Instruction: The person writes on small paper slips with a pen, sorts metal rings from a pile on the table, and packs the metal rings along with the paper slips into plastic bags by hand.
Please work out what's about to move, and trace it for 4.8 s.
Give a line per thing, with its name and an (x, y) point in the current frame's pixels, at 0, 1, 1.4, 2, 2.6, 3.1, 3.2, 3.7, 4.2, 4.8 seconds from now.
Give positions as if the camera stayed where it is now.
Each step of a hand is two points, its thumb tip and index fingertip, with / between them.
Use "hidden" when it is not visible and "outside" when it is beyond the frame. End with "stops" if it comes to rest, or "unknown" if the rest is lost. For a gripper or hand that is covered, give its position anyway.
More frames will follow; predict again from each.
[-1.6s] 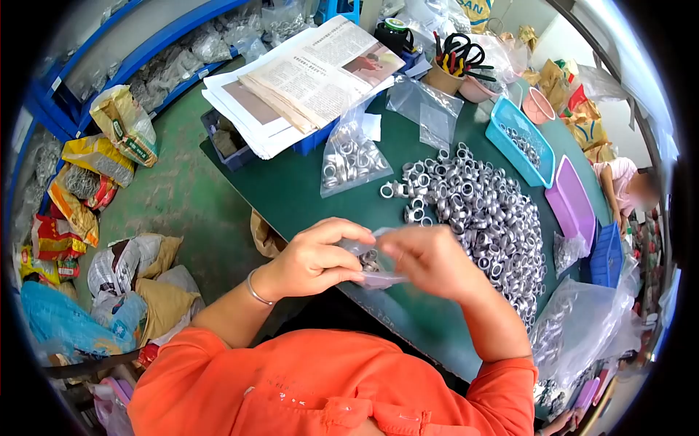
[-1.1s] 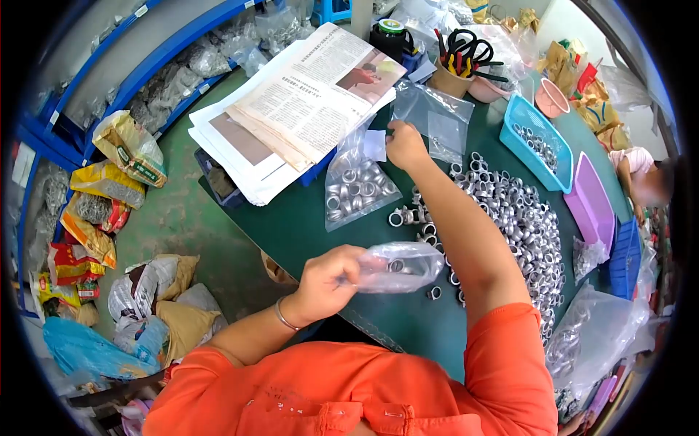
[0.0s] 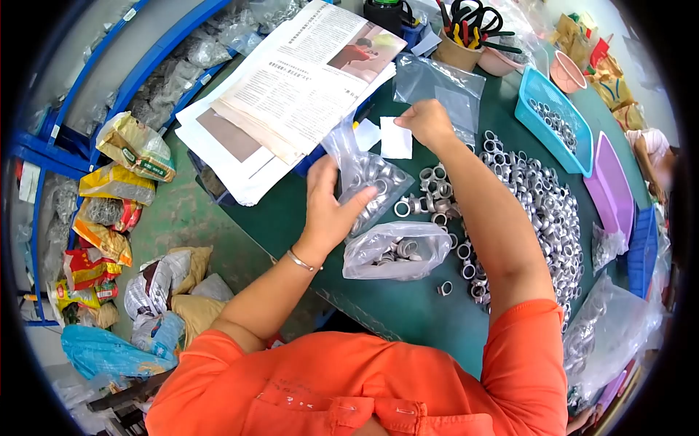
clear zip bag for metal rings: (369, 180) (393, 204) (386, 194) stops
paper slip with handwriting: (395, 137) (365, 180) (354, 200) (361, 179) hidden hidden hidden (440, 331) (444, 329) (452, 317)
white paper slip: (366, 134) (366, 134) (366, 134) (410, 225) (446, 314) (432, 336) (433, 333) hidden hidden (453, 335)
yellow pen: (337, 143) (337, 143) (337, 143) (356, 148) (538, 366) (479, 363) (483, 366) (497, 365) (481, 369) (485, 363)
left hand: (366, 186)/(354, 169) (369, 195)/(361, 169) (355, 193)/(341, 166) (344, 191)/(344, 189) (434, 320)/(435, 313) (424, 325)/(423, 322) (420, 324)/(422, 322) (418, 339)/(423, 336) (425, 337)/(429, 334) (422, 347)/(437, 340)
right hand: (394, 124)/(403, 122) (396, 162)/(393, 165) (359, 188)/(358, 185) (368, 144)/(362, 136) (510, 316)/(510, 314) (448, 333)/(460, 334) (456, 330)/(468, 332) (481, 341)/(489, 328) (458, 339)/(464, 332) (472, 329)/(480, 325)

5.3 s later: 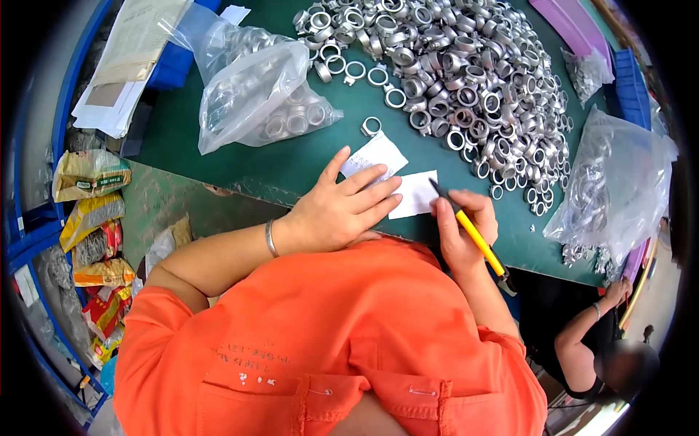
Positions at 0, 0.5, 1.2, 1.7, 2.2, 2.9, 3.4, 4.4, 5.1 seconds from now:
paper slip with handwriting: (375, 156) (375, 156) (375, 156) (375, 156) (375, 156) (372, 155) (370, 154) (248, 43) (232, 76)
white paper slip: (413, 194) (363, 181) stops
yellow pen: (472, 232) (455, 229) (459, 230) (460, 231) (465, 229) (422, 238) (395, 263) (353, 163) (155, 186)
left hand: (379, 236)/(393, 202) (376, 222)/(392, 205) (377, 226)/(390, 204) (374, 224)/(390, 204) (377, 228)/(390, 205) (395, 197)/(394, 183) (355, 171)/(342, 144) (229, 47)/(229, 28) (216, 75)/(212, 61)
right hand: (437, 201)/(449, 196) (417, 204)/(429, 212) (425, 204)/(436, 213) (421, 208)/(431, 215) (425, 206)/(436, 213) (412, 207)/(418, 182) (402, 162)/(421, 138) (366, 124)/(372, 105) (276, 129)/(261, 90)

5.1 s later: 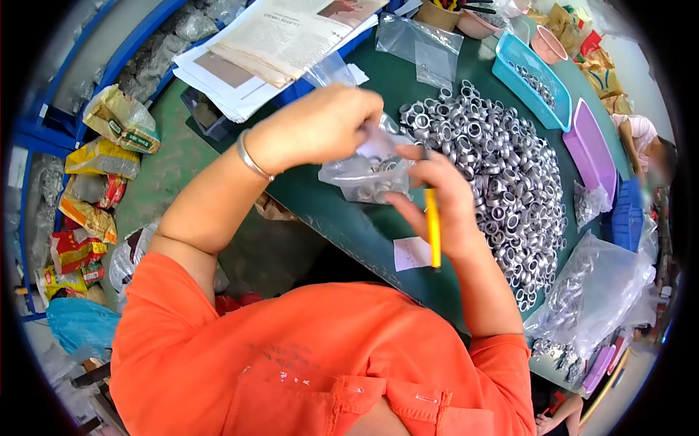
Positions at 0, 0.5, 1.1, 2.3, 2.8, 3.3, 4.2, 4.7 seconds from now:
clear plastic bag of metal rings: (369, 174) (371, 173) (422, 49) (429, 62) stops
clear zip bag for metal rings: (332, 72) (332, 72) (332, 72) (324, 183) (318, 184) (335, 170) (369, 195) (372, 161)
yellow pen: (431, 216) (414, 210) (507, 53) (365, 120) (341, 97) stops
left hand: (363, 134)/(367, 123) (358, 163)/(358, 155) (309, 5)/(312, 0) (291, 185)/(310, 191) (286, 188)/(303, 191) (304, 161)/(327, 165) (326, 222)/(310, 223) (361, 222)/(321, 140)
right hand: (392, 196)/(408, 172) (394, 187)/(395, 179) (468, 8)/(483, 5) (372, 107)/(372, 93) (378, 176)/(374, 160) (429, 218)/(426, 204) (435, 212)/(437, 217) (397, 152)/(395, 147)

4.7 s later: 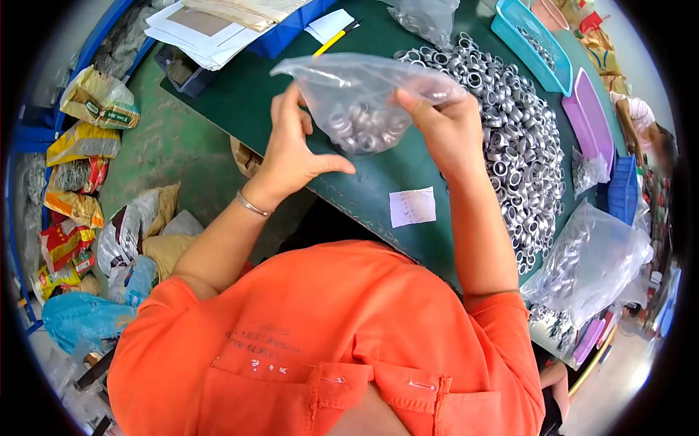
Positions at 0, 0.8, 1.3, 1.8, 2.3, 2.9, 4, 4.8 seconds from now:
clear zip bag for metal rings: (366, 104) (404, 124) (298, 93) (351, 103) (400, 139) (371, 128) (366, 228) (358, 226)
silver metal ring: hidden hidden (389, 203) (389, 203) (389, 203) (389, 203) (418, 189) (399, 196)
left hand: (353, 173)/(307, 85) (351, 193)/(326, 110) (253, 115)/(249, 96) (300, 123)/(293, 95) (327, 130)/(341, 153) (342, 92)/(326, 110) (334, 252)/(335, 243) (328, 249)/(333, 240)
right hand: (394, 94)/(392, 89) (452, 116)/(443, 118) (395, 195)/(406, 171) (401, 126)/(400, 110) (423, 162)/(408, 149) (402, 166)/(398, 150) (419, 189)/(411, 176) (400, 201)/(394, 184)

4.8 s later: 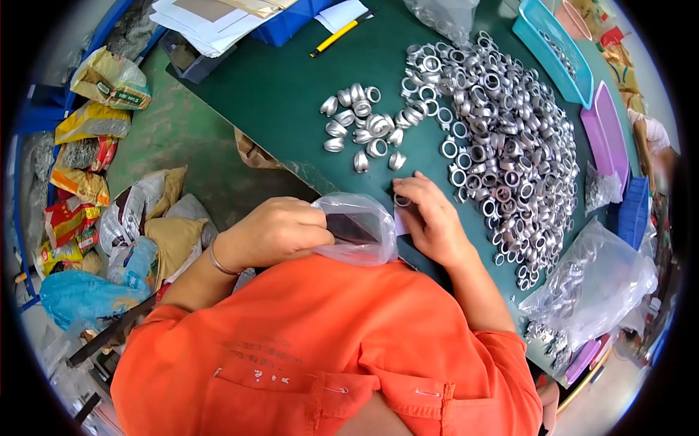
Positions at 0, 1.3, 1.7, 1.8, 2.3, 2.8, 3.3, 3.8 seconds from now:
silver metal ring: (395, 136) (402, 143) (415, 159) (412, 170) hidden hidden hidden hidden
silver metal ring: (379, 126) (379, 126) (379, 126) (379, 126) (395, 137) (401, 142) (406, 157) hidden
silver metal ring: (377, 147) (377, 147) (377, 147) (377, 147) (377, 147) (377, 147) (377, 147) (394, 154)
right hand: (403, 204)/(397, 186) (415, 140)/(404, 127) (426, 163)/(419, 164) (426, 176)/(417, 178) (405, 140)/(413, 137) (410, 142)/(407, 140) (416, 154)/(409, 148) (396, 155)/(391, 148)

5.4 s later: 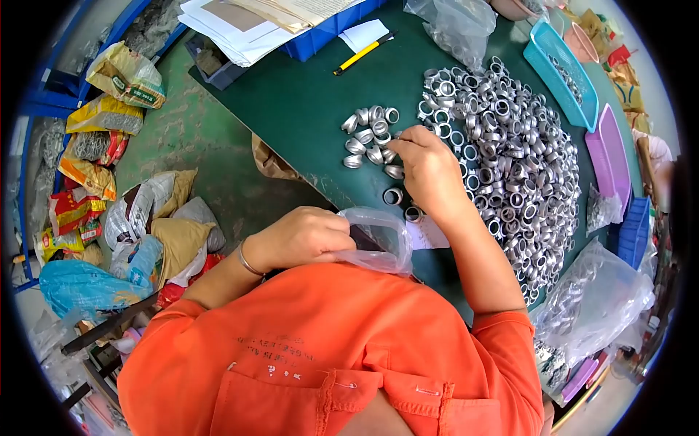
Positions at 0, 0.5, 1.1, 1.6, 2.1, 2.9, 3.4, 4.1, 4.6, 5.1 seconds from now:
silver metal ring: (389, 154) (414, 169) hidden hidden hidden hidden hidden hidden hidden hidden
silver metal ring: (403, 140) (403, 140) (400, 142) (421, 166) hidden hidden hidden hidden hidden hidden
silver metal ring: hidden hidden hidden hidden hidden (417, 140) (435, 160) hidden hidden hidden
right hand: (406, 160)/(392, 144) (413, 167)/(405, 162) (408, 141)/(402, 131) (431, 164)/(423, 158) (425, 137)/(431, 135) (429, 156)/(424, 145) (434, 171)/(439, 156) (440, 142)/(443, 136) (455, 152)/(455, 133) (388, 216)/(383, 192)

